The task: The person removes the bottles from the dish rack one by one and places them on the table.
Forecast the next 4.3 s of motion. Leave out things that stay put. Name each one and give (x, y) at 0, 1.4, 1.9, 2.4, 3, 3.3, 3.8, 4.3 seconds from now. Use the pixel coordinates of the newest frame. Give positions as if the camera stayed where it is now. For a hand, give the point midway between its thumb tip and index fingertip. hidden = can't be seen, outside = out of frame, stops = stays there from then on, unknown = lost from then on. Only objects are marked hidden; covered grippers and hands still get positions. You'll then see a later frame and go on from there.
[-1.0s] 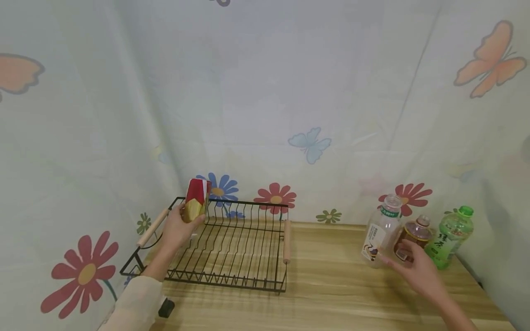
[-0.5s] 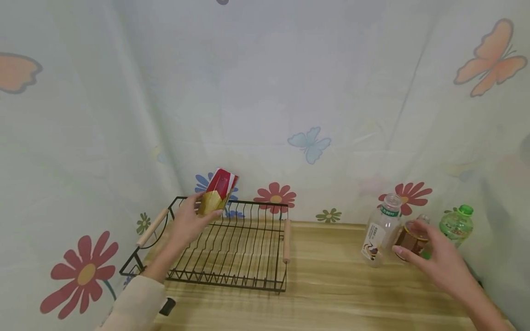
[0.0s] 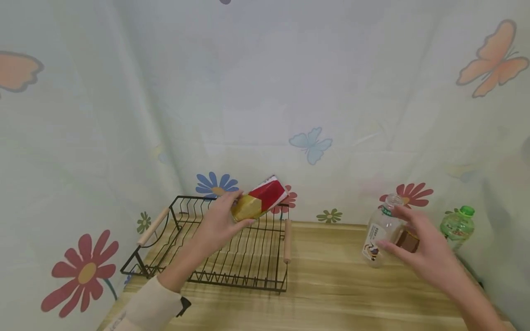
bottle with red and gold label: (255, 202) (304, 245) (310, 241) (331, 225) (340, 220) (341, 223) (342, 232) (342, 235)
left hand: (244, 206) (295, 240) (290, 232) (263, 234) (248, 260) (247, 271) (245, 279) (247, 279)
right hand: (376, 224) (305, 242) (310, 239) (326, 227) (333, 220) (334, 223) (336, 229) (336, 232)

